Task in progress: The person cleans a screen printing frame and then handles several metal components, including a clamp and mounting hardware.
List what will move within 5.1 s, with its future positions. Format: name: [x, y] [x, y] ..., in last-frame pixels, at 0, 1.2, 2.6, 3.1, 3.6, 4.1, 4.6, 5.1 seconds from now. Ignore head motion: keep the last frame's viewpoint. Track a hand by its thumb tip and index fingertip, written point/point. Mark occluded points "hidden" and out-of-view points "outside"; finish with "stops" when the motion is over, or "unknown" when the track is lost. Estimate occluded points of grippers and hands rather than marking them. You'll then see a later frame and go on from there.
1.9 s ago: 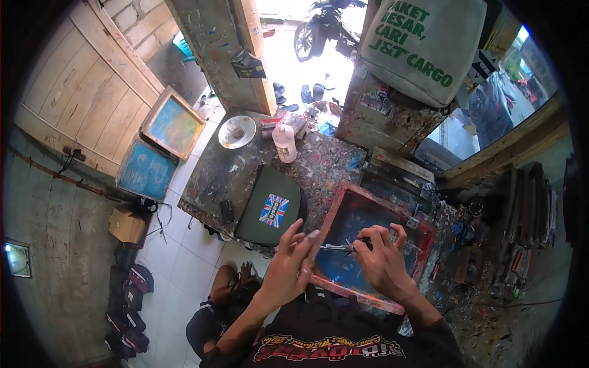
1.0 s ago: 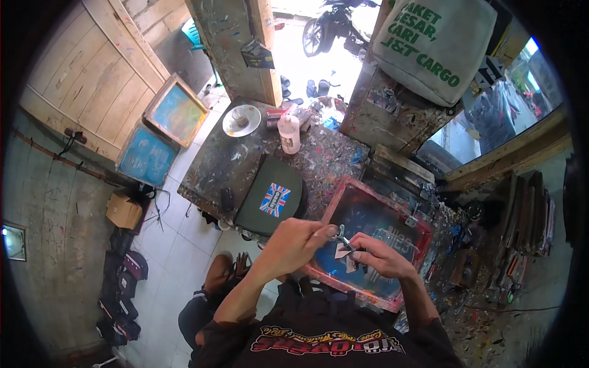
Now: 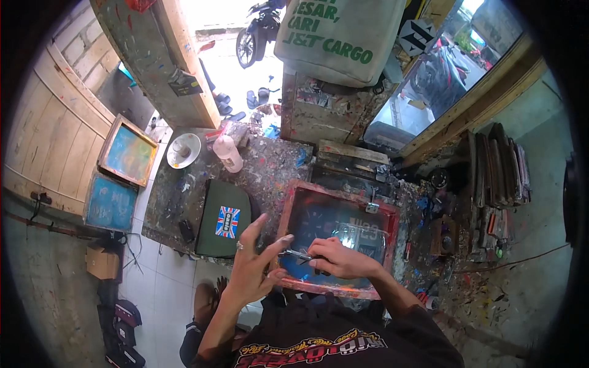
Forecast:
small metal hinge clamp with mounting plate: [302, 257] [306, 250] [329, 275] [372, 258] [393, 246] [394, 246] [308, 272] hidden
left hand: [287, 261]/[281, 241] [272, 244]/[277, 240] [330, 260]/[334, 263] [374, 245]/[379, 248] [408, 248]/[405, 239] [410, 226]/[403, 239] [306, 253]/[309, 267] [284, 266]/[290, 276]
right hand: [312, 264]/[312, 261] [319, 261]/[318, 257] [321, 273]/[323, 279] [355, 244]/[345, 239] [375, 230]/[366, 224] [380, 238]/[373, 231] [442, 238]/[441, 234] [429, 212]/[428, 210]

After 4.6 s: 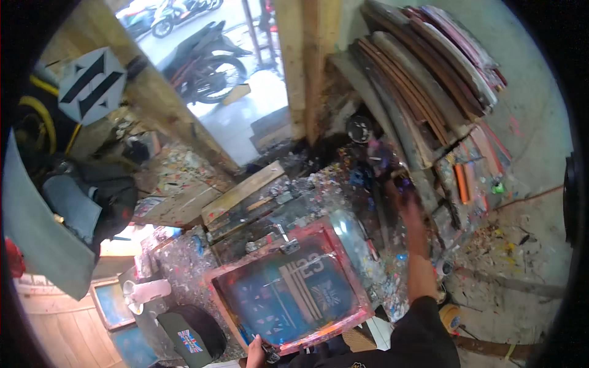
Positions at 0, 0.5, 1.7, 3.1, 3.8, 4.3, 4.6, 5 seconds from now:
small metal hinge clamp with mounting plate: [269, 351] hidden [263, 283] [253, 273] [251, 286] [262, 295] [263, 298] [263, 304]
large grey metal screen clamp with bolt: hidden hidden [285, 176] [271, 236] [274, 243] [279, 245] stops
screwdriver with dark blue handle: hidden hidden [302, 169] [296, 229] [299, 221] [287, 215] stops
left hand: [255, 337]/[268, 344] [251, 350]/[263, 354] [261, 255]/[267, 253] [262, 246]/[264, 243] [261, 245]/[267, 252] [263, 249]/[269, 252] [259, 251]/[270, 253] [260, 255]/[272, 254]
right hand: [408, 196]/[404, 191] [370, 181]/[369, 177] [299, 173]/[299, 171] [304, 235]/[290, 224] [294, 230]/[291, 224] [284, 227]/[287, 227] [281, 224]/[285, 226] [282, 229]/[281, 227]

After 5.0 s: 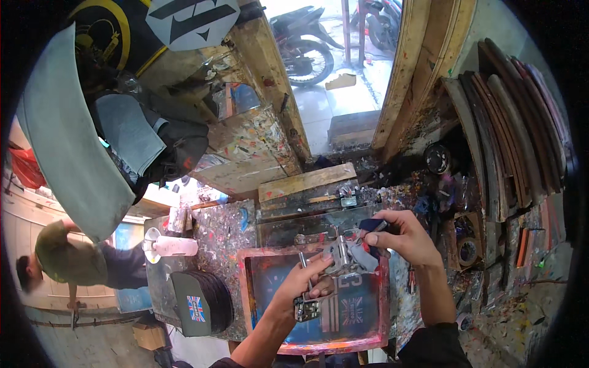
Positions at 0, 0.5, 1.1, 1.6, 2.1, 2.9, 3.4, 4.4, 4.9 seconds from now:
small metal hinge clamp with mounting plate: [307, 305] [296, 303] [304, 299] [303, 302] [302, 307] [306, 306] [304, 301] [289, 318] [274, 323]
large grey metal screen clamp with bolt: [350, 255] [315, 256] [312, 241] [310, 246] [311, 252] [318, 248] [306, 250] [295, 273] [287, 288]
screwdriver with dark blue handle: [372, 224] [365, 235] [337, 244] [340, 251] [338, 255] [340, 269] [335, 275] [322, 291] [308, 301]
left hand: [325, 254]/[337, 258] [302, 258]/[314, 260] [296, 252]/[314, 252] [292, 257]/[305, 260] [290, 261]/[307, 258] [295, 269]/[315, 265] [289, 268]/[307, 259] [282, 273]/[291, 270] [272, 287]/[279, 285]
right hand: [367, 237]/[363, 234] [364, 249]/[359, 230] [323, 252]/[328, 240] [326, 257]/[328, 256] [326, 252]/[323, 258] [313, 300]/[313, 291] [325, 304]/[327, 286] [322, 277]/[317, 277] [298, 305]/[301, 291]

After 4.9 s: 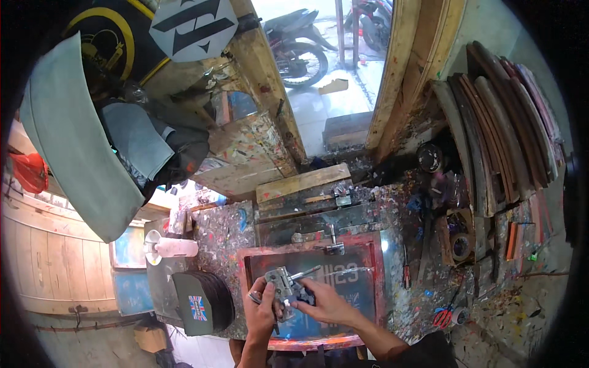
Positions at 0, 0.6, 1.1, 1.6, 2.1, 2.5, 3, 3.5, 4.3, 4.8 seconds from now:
small metal hinge clamp with mounting plate: [273, 317] [232, 343] outside outside outside outside outside [86, 335] [72, 239] [81, 187]
large grey metal screen clamp with bolt: [284, 283] [245, 319] outside outside outside outside [100, 365] [81, 327] [71, 228] [80, 168]
screwdriver with dark blue handle: [305, 295] [274, 330] outside hidden hidden hidden hidden hidden hidden hidden
left hand: [271, 283]/[277, 281] [227, 322]/[235, 319] outside outside outside outside [101, 366]/[103, 366] [83, 329]/[84, 329] [72, 234]/[72, 233] [79, 172]/[79, 170]
right hand: [295, 299]/[298, 286] [262, 328]/[263, 329] outside [111, 286]/[104, 271] outside outside [98, 361]/[96, 360] [81, 326]/[78, 324] [72, 233]/[69, 228] [80, 171]/[80, 168]

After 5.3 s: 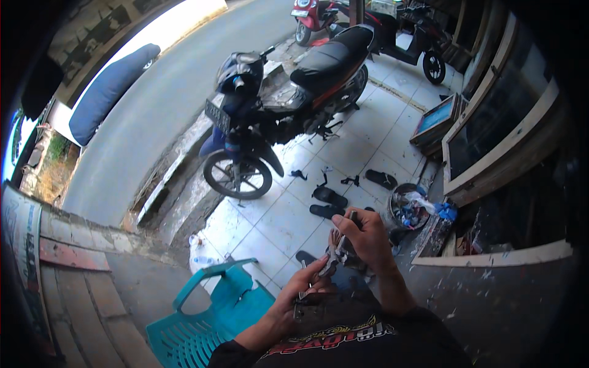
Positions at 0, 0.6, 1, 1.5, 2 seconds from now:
small metal hinge clamp with mounting plate: [309, 305] [375, 77] [393, 36] [411, 23] hidden
large grey metal screen clamp with bolt: [335, 258] [399, 68] [412, 34] [430, 22] [432, 25]
left hand: [322, 257]/[323, 275] [385, 67]/[383, 68] [403, 33]/[403, 37] [406, 16]/[410, 21] [426, 22]/[426, 26]
right hand: [337, 220]/[346, 237] [400, 58]/[403, 67] [412, 26]/[416, 34] [436, 18]/[436, 22] [430, 24]/[433, 25]

